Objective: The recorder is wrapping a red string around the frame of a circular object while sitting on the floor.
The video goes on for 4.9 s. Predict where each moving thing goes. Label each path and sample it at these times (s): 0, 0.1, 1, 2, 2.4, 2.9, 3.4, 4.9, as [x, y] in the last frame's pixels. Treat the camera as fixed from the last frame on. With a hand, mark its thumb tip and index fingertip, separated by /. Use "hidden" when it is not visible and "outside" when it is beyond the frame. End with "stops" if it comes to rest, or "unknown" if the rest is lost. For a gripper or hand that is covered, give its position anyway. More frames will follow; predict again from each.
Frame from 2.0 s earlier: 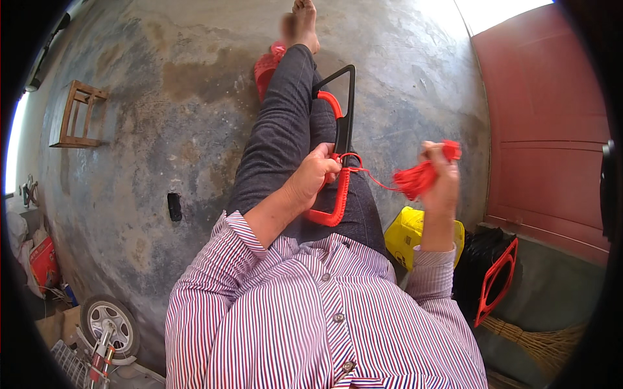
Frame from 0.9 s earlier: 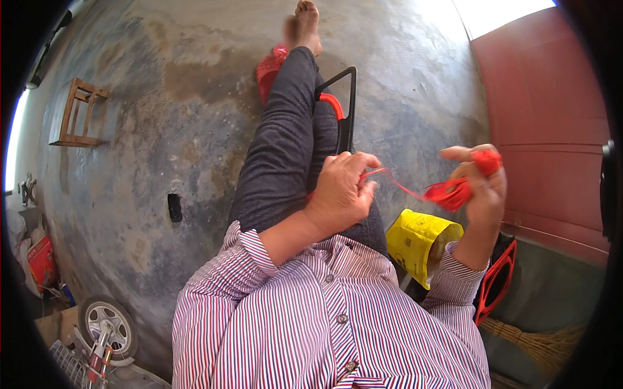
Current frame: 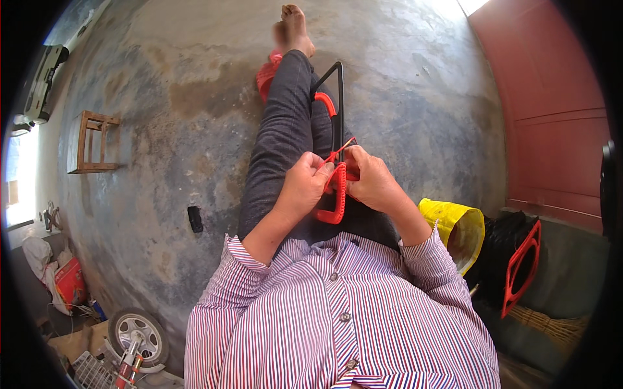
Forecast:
red and black plastic frame with ring: [334, 145] [333, 144] [325, 146] [318, 147] [336, 144] stops
bundle of red string: [343, 171] [335, 168] [447, 159] [398, 157] [456, 192] [391, 204] [298, 140] [396, 166]
left hand: [330, 164]/[327, 171] [319, 152]/[316, 153] [327, 156]/[321, 157] [316, 154]/[317, 152] [336, 154]/[338, 146] [363, 188]/[366, 165] [296, 137]/[294, 114] [339, 163]/[347, 147]
right hand: [343, 179]/[344, 163] [346, 178]/[349, 164] [451, 139]/[446, 133] [391, 141]/[390, 141] [456, 176]/[461, 184] [398, 183]/[375, 192] [397, 145]/[382, 143] [386, 155]/[389, 149]

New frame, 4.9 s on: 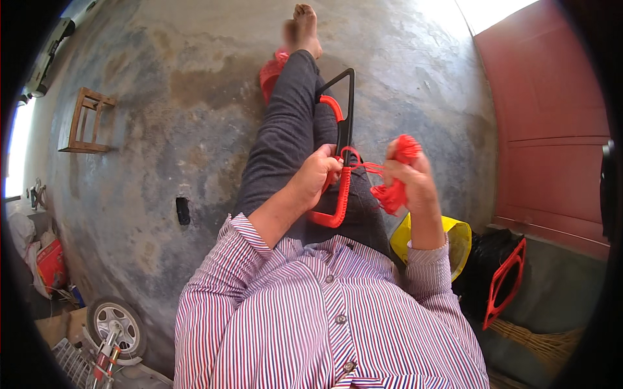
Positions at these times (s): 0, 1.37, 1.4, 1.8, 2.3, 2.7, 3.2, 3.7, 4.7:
bundle of red string: [397, 175] [319, 159] [318, 160] [496, 175] [366, 174] [436, 172] [400, 199] [302, 147] [479, 181]
left hand: [339, 166]/[348, 152] [309, 144]/[309, 146] [304, 139]/[305, 141] [352, 152]/[344, 155] [337, 155]/[335, 152] [335, 152]/[339, 148] [357, 170]/[363, 157] [297, 150]/[308, 131] [339, 162]/[346, 150]
right hand: [388, 163]/[392, 157] [355, 180]/[359, 154] [359, 179]/[364, 151] [518, 171]/[514, 166] [358, 166]/[353, 164] [437, 162]/[435, 160] [413, 180]/[392, 185] [411, 149]/[395, 144] [495, 172]/[494, 167]

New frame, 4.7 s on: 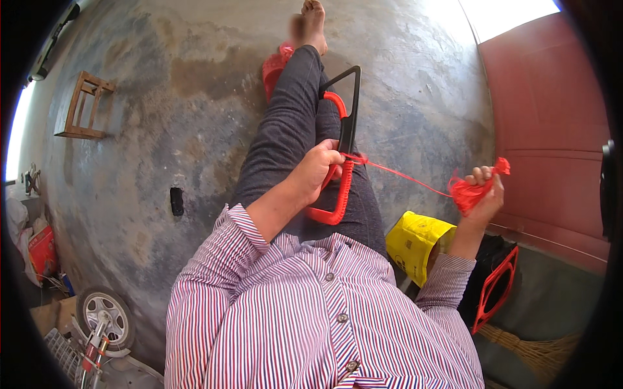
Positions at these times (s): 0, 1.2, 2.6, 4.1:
bundle of red string: [477, 187] [414, 185] [382, 182] [268, 116]
left hand: [340, 160]/[347, 149] [347, 141]/[343, 132] [336, 161]/[335, 137] [273, 112]/[275, 95]
right hand: [494, 178]/[493, 173] [413, 195]/[405, 175] [377, 170]/[370, 165] [396, 174]/[376, 164]

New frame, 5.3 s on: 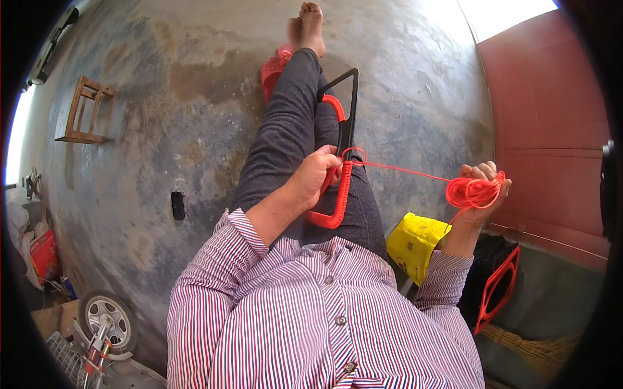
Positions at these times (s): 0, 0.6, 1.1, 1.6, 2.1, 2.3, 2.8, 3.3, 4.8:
bundle of red string: [474, 190] [399, 175] [451, 181] [469, 166] [340, 172] [328, 168] [445, 156] [372, 178] [375, 195]
left hand: [337, 161]/[344, 156] [337, 163]/[344, 156] [360, 173]/[363, 142] [315, 139]/[316, 137] [327, 165]/[321, 168] [310, 148]/[308, 148] [332, 152]/[331, 157] [335, 155]/[335, 147] [381, 236]/[411, 178]
right hand: [510, 179]/[496, 177] [393, 157]/[403, 147] [441, 175]/[450, 165] [490, 159]/[485, 147] [334, 187]/[339, 162] [346, 177]/[352, 160] [485, 148]/[466, 131] [366, 168]/[362, 153] [376, 169]/[375, 172]

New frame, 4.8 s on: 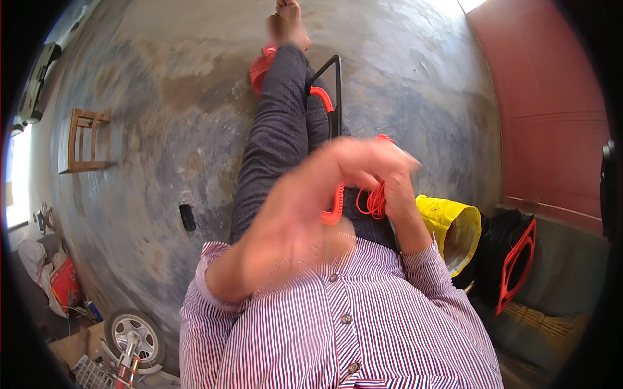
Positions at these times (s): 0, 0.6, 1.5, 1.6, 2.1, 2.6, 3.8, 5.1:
red and black plastic frame with ring: [331, 137] [331, 137] [331, 137] [331, 137] [331, 137] [329, 157] [318, 271] [310, 269]
bundle of red string: [377, 185] [376, 179] [367, 178] [381, 177] [373, 176] [379, 183] [402, 209] [385, 201]
left hand: [354, 243]/[395, 169] [344, 66]/[346, 24] [269, 26]/[264, 4] [297, 55]/[294, 28] [323, 166]/[308, 144] [338, 165]/[339, 156] [380, 262]/[376, 221] [362, 251]/[354, 215]
right hand: [374, 158]/[374, 161] [367, 162]/[368, 166] [357, 160]/[357, 164] [374, 162]/[375, 165] [367, 159]/[366, 162] [372, 166]/[373, 169] [383, 200]/[381, 195] [375, 198]/[374, 199]

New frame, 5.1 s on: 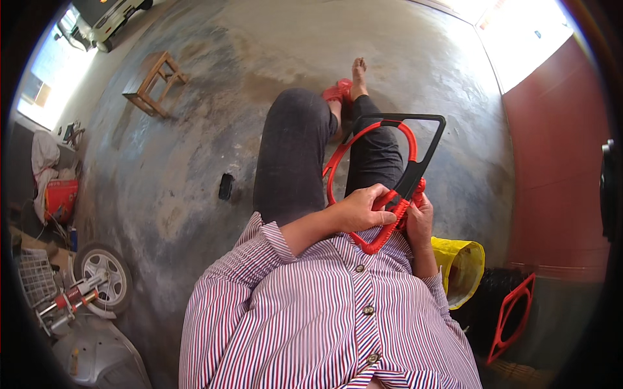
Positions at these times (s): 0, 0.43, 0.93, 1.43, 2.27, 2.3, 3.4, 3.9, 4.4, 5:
red and black plastic frame with ring: [378, 175] [383, 171] [377, 164] [376, 164] [369, 160] [368, 159] [372, 140] [370, 123] [306, 156] [307, 154]
bundle of red string: [414, 199] [416, 200] [416, 201] [432, 228] [435, 228] [435, 227] [432, 230] [425, 228] [417, 197] [426, 189]
left hand: [395, 219]/[391, 198] [399, 219]/[393, 199] [396, 220]/[393, 196] [408, 223]/[404, 199] [407, 223]/[401, 196] [407, 224]/[401, 197] [411, 247]/[410, 205] [412, 239]/[415, 204] [383, 201]/[377, 197] [387, 189]/[380, 195]
right hand: [407, 195]/[406, 196] [409, 195]/[407, 199] [405, 203]/[407, 200] [431, 214]/[429, 209] [436, 211]/[435, 210] [435, 211]/[434, 209] [425, 207]/[422, 200] [420, 202]/[419, 192] [410, 187]/[412, 188] [420, 176]/[424, 181]

